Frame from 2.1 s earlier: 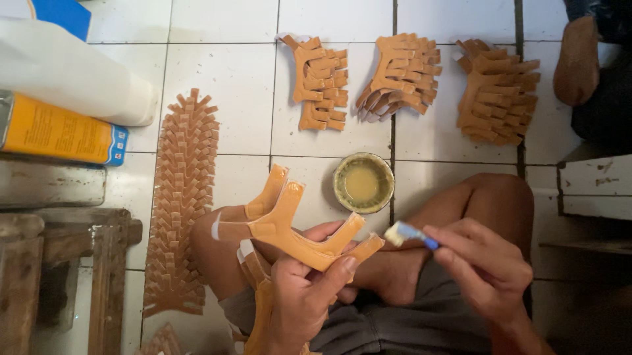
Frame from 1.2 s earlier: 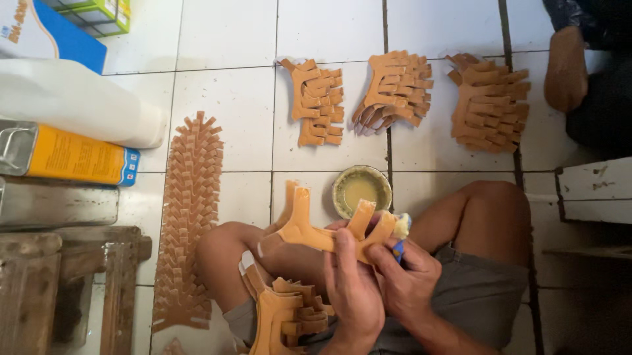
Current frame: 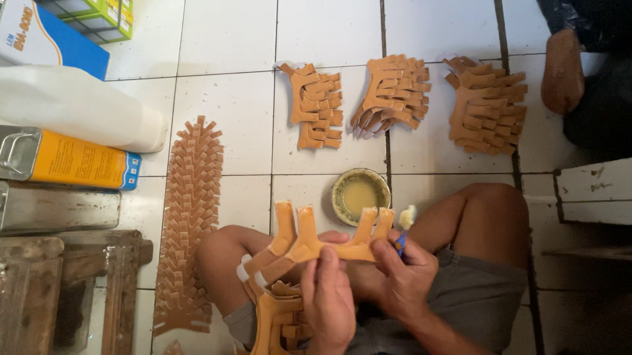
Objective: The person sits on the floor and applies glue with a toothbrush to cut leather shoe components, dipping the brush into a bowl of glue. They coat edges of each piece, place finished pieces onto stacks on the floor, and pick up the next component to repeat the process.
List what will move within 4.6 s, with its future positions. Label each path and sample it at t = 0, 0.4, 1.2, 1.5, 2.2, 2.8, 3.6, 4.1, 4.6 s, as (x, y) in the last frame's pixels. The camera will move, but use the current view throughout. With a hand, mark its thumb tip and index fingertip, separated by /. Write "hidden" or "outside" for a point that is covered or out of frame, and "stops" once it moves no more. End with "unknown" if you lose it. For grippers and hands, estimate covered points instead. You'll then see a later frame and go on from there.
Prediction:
blue toothbrush: (403, 235) (464, 197) (444, 191) (443, 196) (442, 200) (441, 200) (435, 184) (412, 185) (390, 188)
pair of tan leather straps: (324, 248) (254, 195) (293, 119) (301, 112) stops
left hand: (322, 250)/(335, 236) (257, 198)/(255, 191) (290, 121)/(291, 124) (294, 117)/(295, 112) (294, 118)/(292, 109) (297, 120)/(294, 109) (288, 158)/(281, 139) (253, 321)/(239, 306) (267, 329)/(257, 327)
right hand: (382, 242)/(380, 239) (455, 210)/(445, 204) (441, 209)/(429, 208) (440, 213)/(428, 212) (439, 216)/(428, 217) (438, 217)/(427, 218) (437, 202)/(426, 200) (418, 201)/(407, 198) (399, 203)/(388, 202)

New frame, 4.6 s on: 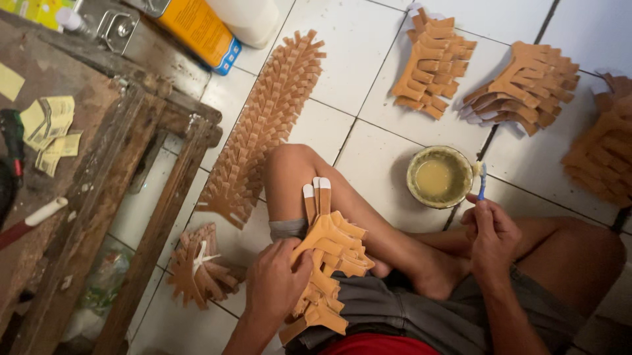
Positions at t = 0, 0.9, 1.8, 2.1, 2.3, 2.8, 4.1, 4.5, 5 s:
blue toothbrush: (482, 184) (468, 216) (481, 226) (456, 191) (447, 183) (593, 216) (549, 197) (585, 208) outside
pair of tan leather straps: (318, 258) (363, 198) (393, 206) (374, 207) (371, 227) (381, 230) (413, 247) (383, 220) (397, 204)
left hand: (308, 254)/(298, 247) (382, 210)/(390, 207) (380, 179)/(391, 172) (359, 187)/(370, 173) (355, 188)/(371, 173) (376, 205)/(381, 183) (425, 218)/(434, 199) (389, 195)/(386, 172) (405, 175)/(409, 160)
right hand: (484, 202)/(471, 197) (460, 235)/(455, 219) (445, 230)/(462, 208) (464, 199)/(454, 199) (455, 197)/(453, 186) (602, 233)/(610, 225) (552, 226)/(570, 203) (590, 240)/(592, 220) outside

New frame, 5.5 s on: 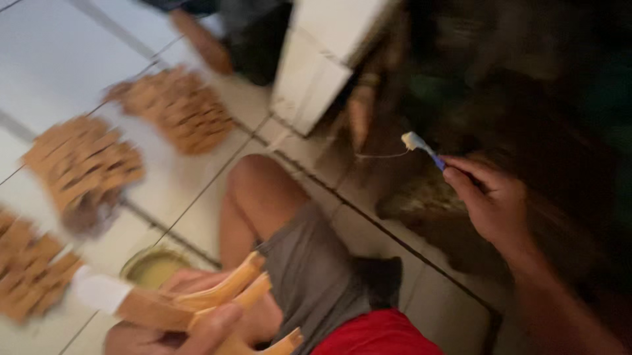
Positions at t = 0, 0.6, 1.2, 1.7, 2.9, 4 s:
blue toothbrush: (430, 154) (465, 229) (458, 201) (531, 176) (508, 168) hidden
pair of tan leather straps: (217, 316) (282, 316) (269, 326) (262, 311) (257, 300) (257, 302)
left hand: (228, 313)/(225, 278) (300, 296)/(304, 263) (284, 301)/(288, 270) (273, 284)/(281, 259) (266, 268)/(271, 244) (269, 268)/(274, 245)
right hand: (449, 172)/(444, 158) (479, 248)/(478, 232) (468, 221)/(473, 206) (531, 205)/(537, 198) (523, 203)/(529, 189) (450, 273)/(447, 269)

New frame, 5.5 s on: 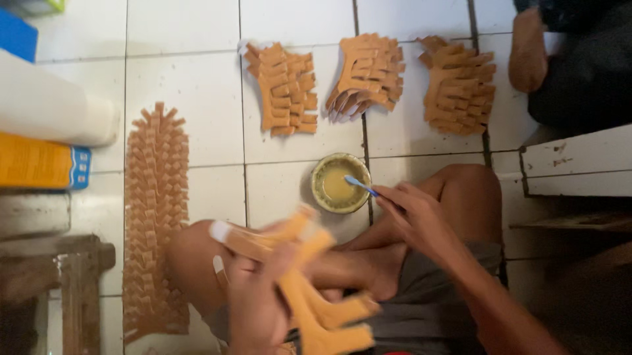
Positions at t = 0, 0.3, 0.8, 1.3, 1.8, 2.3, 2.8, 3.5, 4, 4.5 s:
blue toothbrush: (363, 187) (351, 185) (418, 208) (370, 222) (411, 197) (388, 220) (353, 181) (378, 230) (387, 233) (389, 237)
pair of tan leather straps: (297, 282) (278, 283) (325, 261) (330, 271) (312, 257) (302, 253) (225, 276) (288, 256) (289, 258) (271, 259)
left hand: (294, 248)/(299, 226) (264, 257)/(270, 242) (318, 234)/(313, 202) (317, 236)/(315, 204) (293, 226)/(288, 198) (341, 263)/(339, 238) (273, 274)/(268, 254) (338, 270)/(341, 240) (338, 277)/(341, 244) (325, 263)/(323, 229)
right hand: (382, 203)/(377, 190) (367, 197)/(362, 193) (439, 224)/(434, 207) (394, 233)/(386, 215) (400, 224)/(386, 207) (365, 247)/(361, 234) (369, 192)/(365, 186) (399, 243)/(392, 222) (406, 246)/(396, 227) (413, 250)/(407, 230)

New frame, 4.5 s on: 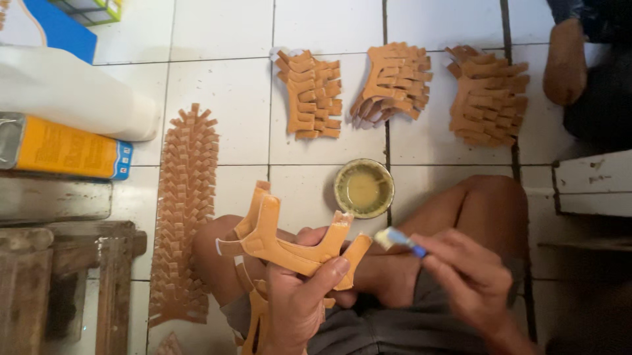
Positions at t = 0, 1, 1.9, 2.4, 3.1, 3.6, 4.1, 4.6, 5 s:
blue toothbrush: (406, 243) (447, 210) (378, 241) (394, 236) (414, 213) (430, 185) (431, 177) (428, 184) (429, 187)
pair of tan leather straps: (291, 254) (296, 243) (308, 251) (320, 245) (292, 229) (273, 212) (260, 121) (282, 84) (285, 88)
left hand: (342, 262)/(341, 230) (331, 244)/(334, 227) (331, 238)/(347, 239) (306, 245)/(315, 229) (282, 233)/(287, 216) (265, 214)/(265, 198) (261, 118)/(261, 107) (282, 76)/(282, 75) (284, 82)/(282, 81)
right hand: (429, 258)/(424, 237) (425, 235)/(420, 223) (360, 256)/(362, 253) (373, 248)/(365, 245) (419, 227)/(400, 213) (444, 207)/(433, 196) (438, 191)/(430, 187) (437, 199)/(432, 196) (437, 204)/(430, 200)

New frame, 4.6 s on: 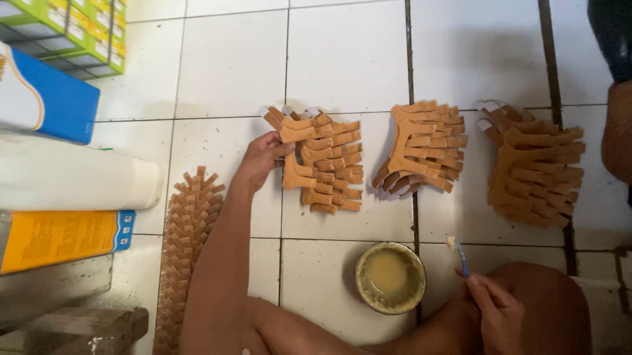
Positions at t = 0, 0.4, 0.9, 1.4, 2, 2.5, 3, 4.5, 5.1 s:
blue toothbrush: (461, 257) (462, 261) (459, 251) (457, 245) (398, 267) (418, 312) outside outside outside
left hand: (296, 140)/(295, 137) (297, 144)/(295, 140) (290, 159)/(279, 151) outside/(212, 350) outside outside outside outside outside
right hand: (473, 279)/(465, 271) (472, 284)/(464, 276) (471, 274)/(459, 266) (468, 263)/(461, 255) (412, 275)/(407, 264) (520, 288)/(516, 273) outside outside outside

